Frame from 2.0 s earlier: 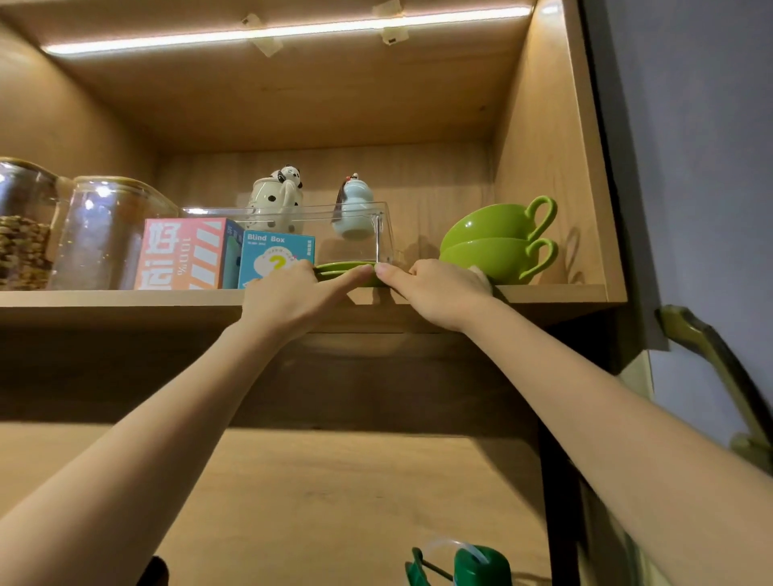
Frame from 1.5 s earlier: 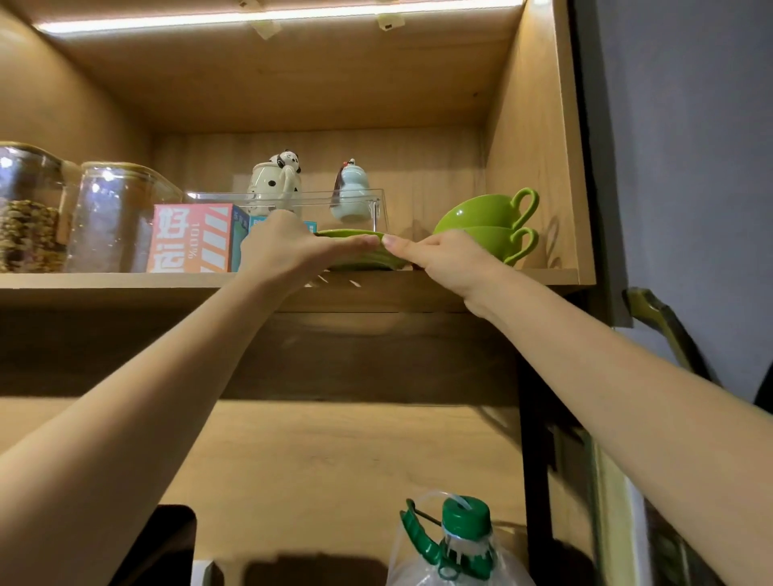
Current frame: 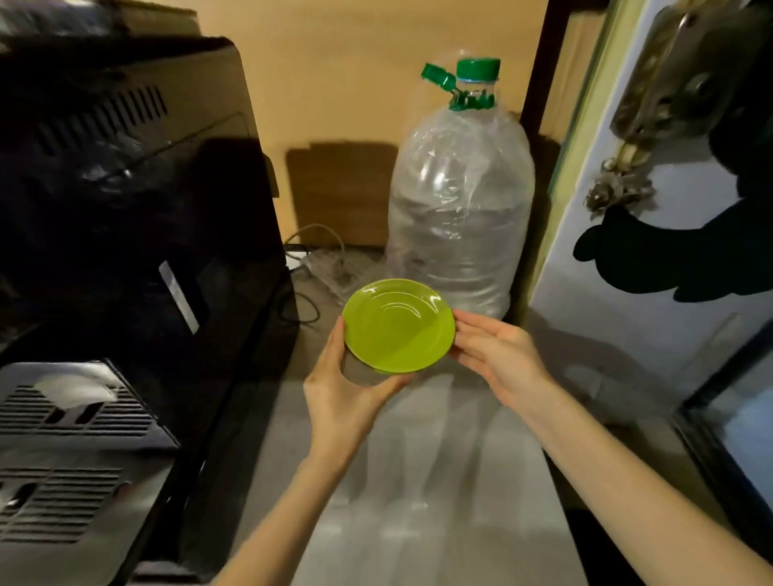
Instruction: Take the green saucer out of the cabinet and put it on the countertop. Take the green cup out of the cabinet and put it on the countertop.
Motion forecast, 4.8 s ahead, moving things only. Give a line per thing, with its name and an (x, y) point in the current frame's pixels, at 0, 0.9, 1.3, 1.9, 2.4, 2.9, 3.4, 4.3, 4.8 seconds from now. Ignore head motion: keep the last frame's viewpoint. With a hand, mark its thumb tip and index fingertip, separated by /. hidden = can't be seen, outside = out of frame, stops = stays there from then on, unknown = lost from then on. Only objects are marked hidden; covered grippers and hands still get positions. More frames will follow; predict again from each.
green saucer: (399, 324) (356, 421) stops
left hand: (423, 378)/(349, 303) (371, 462)/(317, 409) (366, 464)/(315, 412) (364, 437)/(326, 394) (440, 214)/(432, 199) outside outside outside outside
right hand: (454, 342)/(447, 317) (399, 436)/(397, 418) (398, 440)/(396, 423) (410, 396)/(403, 385) (469, 201)/(457, 184) outside outside outside outside

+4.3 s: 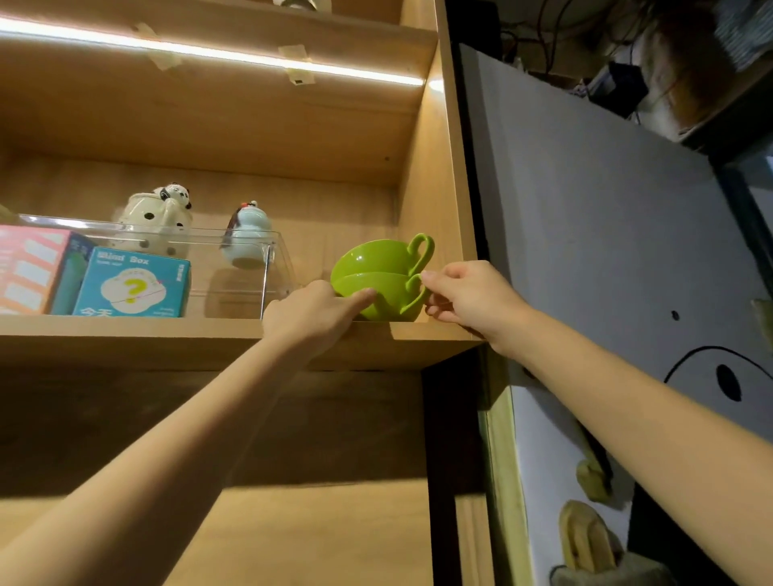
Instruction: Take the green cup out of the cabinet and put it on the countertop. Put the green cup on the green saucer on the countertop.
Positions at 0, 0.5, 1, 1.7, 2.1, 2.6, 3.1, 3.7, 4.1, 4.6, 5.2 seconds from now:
green cup: (376, 260) (396, 232) (390, 247) hidden hidden hidden hidden hidden hidden hidden hidden
green cup: (378, 296) (398, 283) (393, 315) hidden hidden hidden hidden hidden hidden hidden hidden
left hand: (376, 284)/(346, 321) (380, 264)/(371, 287) (422, 292)/(368, 329) unknown
right hand: (423, 272)/(417, 295) (453, 251)/(442, 267) (471, 281)/(452, 302) unknown

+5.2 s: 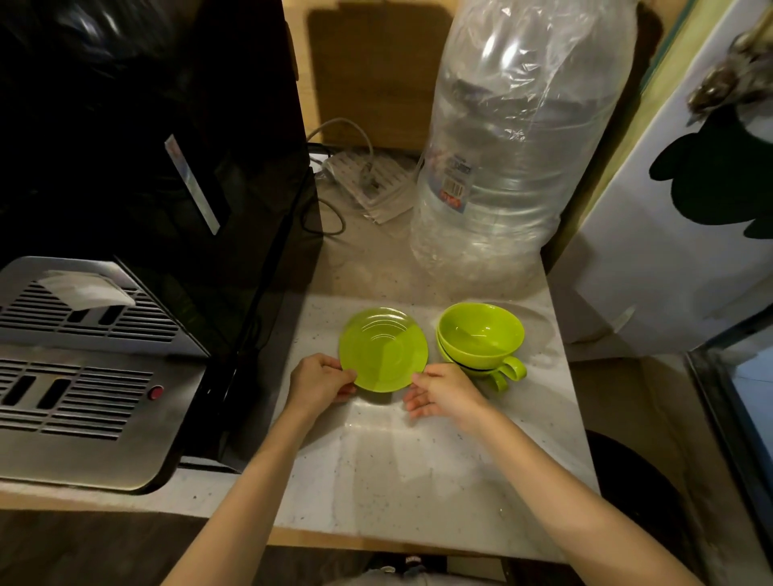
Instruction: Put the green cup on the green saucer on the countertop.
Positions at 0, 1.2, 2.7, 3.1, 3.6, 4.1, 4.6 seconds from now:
green saucer: (383, 349) (374, 438) (373, 423) stops
green cup: (481, 333) (481, 333) (481, 333) (482, 332) (458, 297) (387, 299) (382, 312)
left hand: (356, 373)/(345, 370) (344, 472)/(327, 469) (476, 358)/(442, 304) (479, 352)/(447, 302) (458, 328)/(414, 276) (387, 337)/(348, 289) (383, 349)/(348, 301)
right hand: (410, 376)/(409, 388) (406, 471)/(406, 492) (515, 338)/(520, 352) (500, 350)/(506, 369) (480, 322)/(483, 345) (404, 327)/(406, 345) (401, 338)/(405, 346)

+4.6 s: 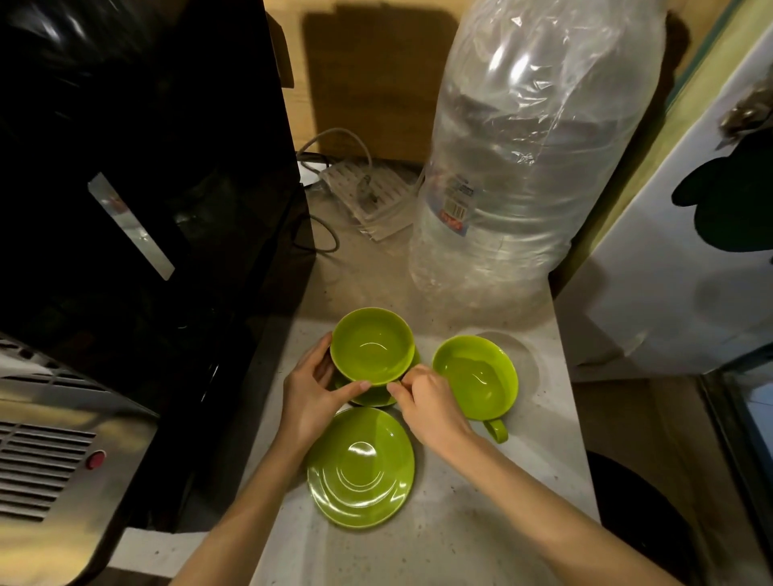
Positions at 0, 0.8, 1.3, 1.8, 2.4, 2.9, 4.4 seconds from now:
green saucer: (360, 466) (360, 466) (360, 466) (360, 466) (360, 466) (360, 466) (362, 491)
green cup: (372, 346) (376, 350) (377, 361) stops
green cup: (476, 378) (476, 378) (476, 378) (475, 377) (460, 366) (367, 438) (361, 454)
left hand: (371, 390)/(336, 332) (388, 380)/(350, 324) (491, 401)/(446, 353) (450, 396)/(456, 373) (429, 387)/(419, 340) (330, 481)/(322, 426) (307, 479)/(314, 491)
right hand: (391, 377)/(397, 383) (412, 373)/(412, 367) (515, 383)/(519, 361) (514, 381)/(508, 366) (507, 370)/(500, 349) (416, 438)/(411, 407) (417, 451)/(409, 464)

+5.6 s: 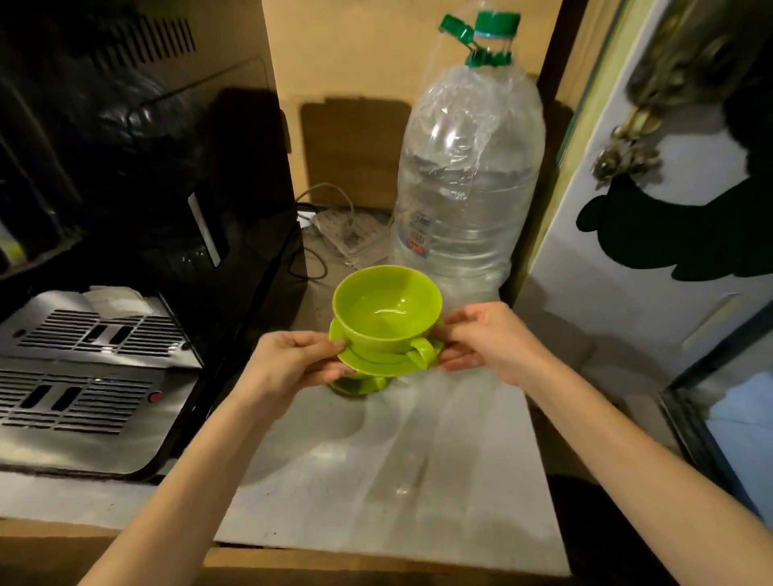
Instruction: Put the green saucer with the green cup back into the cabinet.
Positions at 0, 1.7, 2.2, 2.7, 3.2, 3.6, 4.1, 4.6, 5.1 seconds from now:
green saucer: (385, 355) outside outside outside outside outside outside stops
green cup: (386, 309) outside outside outside outside outside outside stops
right hand: (429, 333)/(431, 330) outside outside outside outside outside outside (440, 34)/(428, 32) (410, 345)/(405, 348)

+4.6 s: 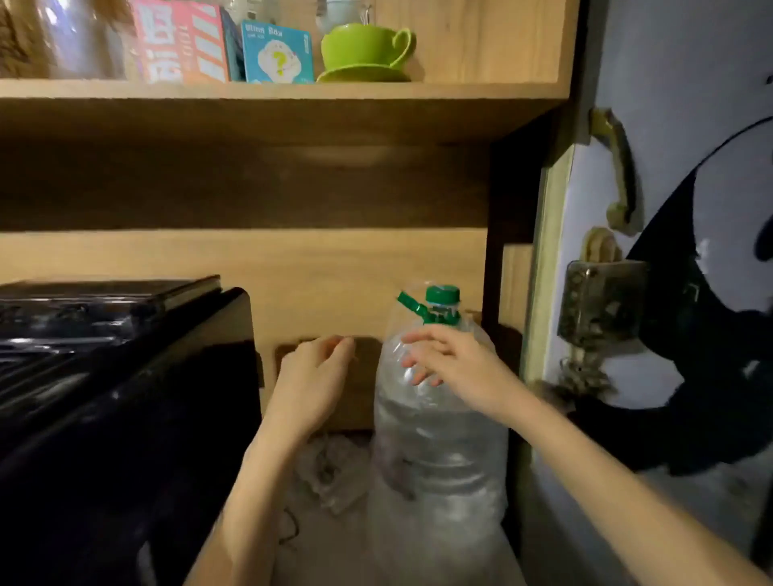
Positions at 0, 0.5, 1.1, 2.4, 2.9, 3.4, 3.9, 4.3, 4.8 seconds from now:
green saucer: hidden outside outside (387, 499) (419, 258) (477, 39) (486, 43) (478, 64) (479, 67)
green cup: hidden outside outside (386, 447) (412, 224) (467, 1) (479, 11) (473, 37) (475, 40)
left hand: (349, 331)/(360, 350) outside outside (348, 485)/(354, 484) (361, 261)/(370, 269) (409, 62)/(419, 64) (437, 59)/(443, 66) (438, 69)/(442, 71) (443, 54)/(443, 67)
right hand: (407, 347)/(396, 341) outside outside (431, 485)/(435, 481) (473, 257)/(468, 256) (535, 42)/(540, 33) (534, 43)/(536, 34) (518, 65)/(519, 69) (529, 63)/(520, 68)

